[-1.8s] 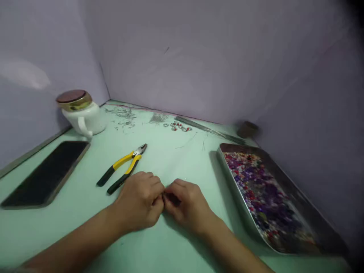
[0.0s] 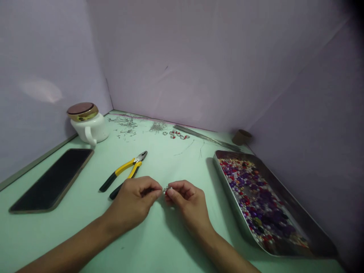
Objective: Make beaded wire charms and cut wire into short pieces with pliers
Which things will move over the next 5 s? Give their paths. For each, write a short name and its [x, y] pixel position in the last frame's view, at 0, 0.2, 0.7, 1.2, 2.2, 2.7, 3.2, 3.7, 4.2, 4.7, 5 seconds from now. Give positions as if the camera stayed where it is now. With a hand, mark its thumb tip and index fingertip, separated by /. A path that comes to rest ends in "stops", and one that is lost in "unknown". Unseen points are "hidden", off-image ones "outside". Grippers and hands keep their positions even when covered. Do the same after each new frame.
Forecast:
beaded wire charm: [164, 191] [167, 190] [165, 189] [164, 194] [163, 208] [162, 222] [161, 222] [161, 210] [161, 209] [161, 218] [161, 217]
left hand: [160, 191]/[162, 197] [166, 197]/[165, 204] [171, 196]/[163, 201] [168, 201]/[159, 199] [161, 207]/[164, 211] [157, 221]/[161, 226] [153, 220]/[155, 223] [161, 209]/[160, 208] [162, 208]/[158, 208] [159, 219]/[157, 218] [159, 218]/[156, 218]
right hand: [167, 190]/[169, 188] [168, 190]/[169, 188] [167, 188]/[166, 184] [163, 195]/[166, 190] [161, 209]/[167, 204] [159, 223]/[165, 209] [160, 224]/[166, 211] [161, 208]/[167, 199] [160, 210]/[163, 202] [160, 221]/[163, 210] [160, 223]/[163, 211]

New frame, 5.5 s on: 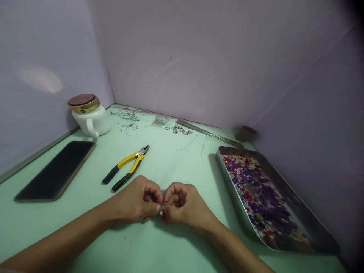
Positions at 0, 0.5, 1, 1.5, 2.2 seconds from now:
beaded wire charm: [163, 210] [164, 218] [164, 204] [158, 213] [159, 201]
left hand: [160, 212]/[159, 210] [153, 217]/[155, 220] [162, 197]/[160, 203] [151, 205]/[150, 209] [146, 196]/[149, 203]
right hand: [164, 213]/[166, 202] [165, 222]/[167, 210] [163, 203]/[169, 198] [159, 213]/[161, 208] [159, 202]/[162, 199]

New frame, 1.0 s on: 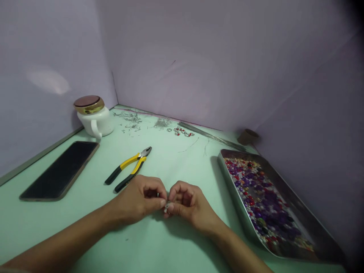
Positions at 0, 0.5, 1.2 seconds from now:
beaded wire charm: [167, 206] [161, 215] [161, 203]
left hand: [165, 199]/[162, 205] [153, 207]/[153, 211] [148, 197]/[151, 205]
right hand: [165, 205]/[172, 200] [162, 215]/[164, 210] [161, 204]/[165, 201]

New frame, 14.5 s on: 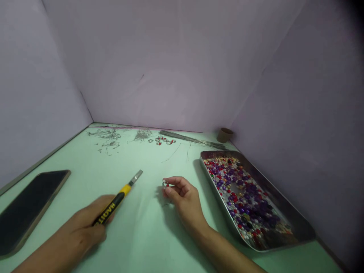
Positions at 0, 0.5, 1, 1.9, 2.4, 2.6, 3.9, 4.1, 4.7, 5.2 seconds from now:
beaded wire charm: [165, 184] [159, 190] [155, 194] [156, 197] [153, 193] [153, 195] [150, 199] [150, 197] [151, 192] [153, 191]
yellow and black pliers: [120, 197] [107, 190] stops
left hand: [104, 228]/[118, 208] [145, 196]/[145, 192] [152, 195]/[154, 197] [153, 197]/[156, 201] [154, 192]/[153, 198] [154, 193]/[154, 199] [153, 195]/[151, 201] [151, 200]/[150, 199] [151, 195]/[153, 196] [157, 193]/[150, 200]
right hand: [166, 187]/[166, 182] [160, 197]/[157, 184] [167, 193]/[163, 183] [161, 197]/[155, 194] [160, 193]/[160, 187] [157, 195]/[160, 203] [155, 206]/[153, 209] [153, 205]/[153, 206] [158, 199]/[159, 201] [157, 203]/[157, 207]

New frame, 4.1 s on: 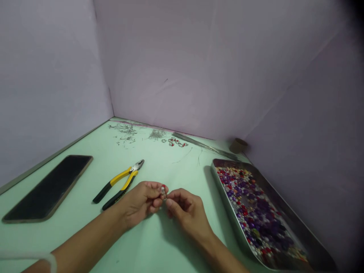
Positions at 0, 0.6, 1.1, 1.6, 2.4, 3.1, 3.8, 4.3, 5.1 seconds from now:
beaded wire charm: [163, 192] [165, 188] [167, 188] [170, 189] [170, 196] [175, 199] [169, 195] [173, 195] [174, 211]
left hand: [165, 195]/[164, 194] [165, 190]/[167, 192] [171, 190]/[163, 195] [170, 193]/[165, 201] [171, 199]/[167, 205] [169, 204]/[171, 214] [169, 196]/[168, 193] [173, 197]/[171, 196] [170, 209]/[176, 223]
right hand: [166, 201]/[166, 201] [171, 196]/[171, 197] [170, 199]/[170, 203] [169, 201]/[173, 189] [171, 201]/[171, 193] [176, 202]/[177, 198] [168, 200]/[169, 196] [171, 195]/[174, 198] [174, 216]/[176, 204]

